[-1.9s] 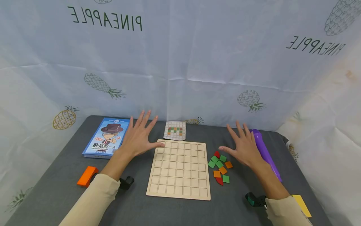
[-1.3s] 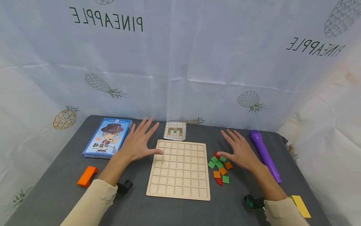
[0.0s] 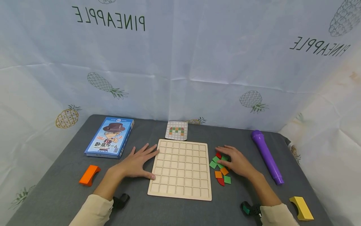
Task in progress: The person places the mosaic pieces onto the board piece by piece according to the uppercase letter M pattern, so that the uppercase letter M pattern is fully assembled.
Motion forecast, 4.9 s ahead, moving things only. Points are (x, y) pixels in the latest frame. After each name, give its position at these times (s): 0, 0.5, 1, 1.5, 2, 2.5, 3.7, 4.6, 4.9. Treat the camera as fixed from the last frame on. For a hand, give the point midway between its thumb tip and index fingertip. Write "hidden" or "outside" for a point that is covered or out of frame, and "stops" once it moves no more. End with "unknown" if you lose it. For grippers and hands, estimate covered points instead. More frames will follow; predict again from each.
red quarter-circle tile: (218, 156) (218, 156) (219, 157) (219, 157) (219, 154) (214, 151) (178, 154) (171, 157) (171, 156)
right hand: (218, 157) (219, 159) (219, 159) (219, 159) (219, 156) (214, 151) (176, 156) (167, 161) (167, 160)

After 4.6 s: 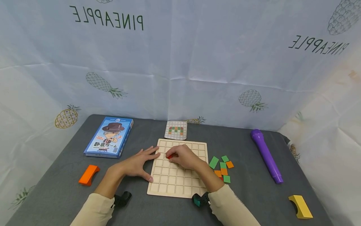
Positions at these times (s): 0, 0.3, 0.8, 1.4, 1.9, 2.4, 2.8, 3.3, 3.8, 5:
right hand: (167, 161) (166, 160) (166, 159) (166, 159) (166, 159) (167, 159) (174, 152) (195, 154) (212, 158) (216, 165)

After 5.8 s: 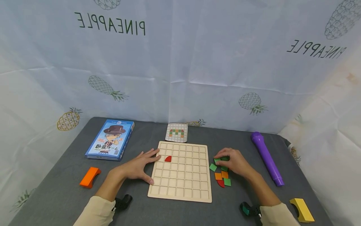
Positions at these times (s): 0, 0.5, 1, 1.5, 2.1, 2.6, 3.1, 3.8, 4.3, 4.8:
green square tile: (217, 161) (210, 157) (201, 157) (191, 156) (181, 154) (176, 159) stops
right hand: (215, 163) (209, 159) (201, 160) (191, 159) (181, 158) (175, 162) stops

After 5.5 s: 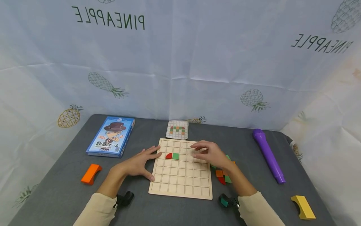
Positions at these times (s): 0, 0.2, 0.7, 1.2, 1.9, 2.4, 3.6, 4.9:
orange square tile: hidden hidden (232, 165) (232, 165) (232, 165) (233, 165) (228, 159) (194, 158)
right hand: (192, 153) (203, 154) (224, 158) (234, 163) (234, 168) (234, 168) (229, 162) (192, 160)

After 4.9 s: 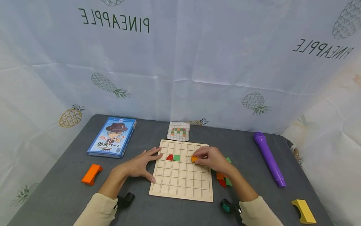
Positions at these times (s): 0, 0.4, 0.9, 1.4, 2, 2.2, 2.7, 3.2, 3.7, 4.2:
orange square tile: (195, 159) (188, 157) (185, 159) stops
right hand: (193, 162) (187, 159) (185, 162) (183, 162) (183, 162) (183, 162) (184, 162) (188, 160) (209, 158) (225, 157)

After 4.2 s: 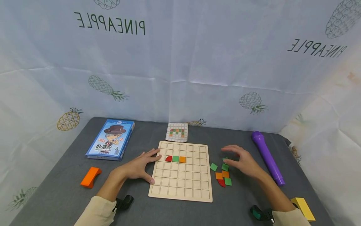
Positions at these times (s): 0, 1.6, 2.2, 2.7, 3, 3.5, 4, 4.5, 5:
green square tile: (226, 159) (226, 163) (226, 163) (228, 159) (227, 156) (218, 157) (207, 159) (197, 160) (191, 161)
right hand: (223, 157) (225, 166) (226, 166) (228, 163) (228, 159) (218, 161) (206, 163) (197, 163) (190, 164)

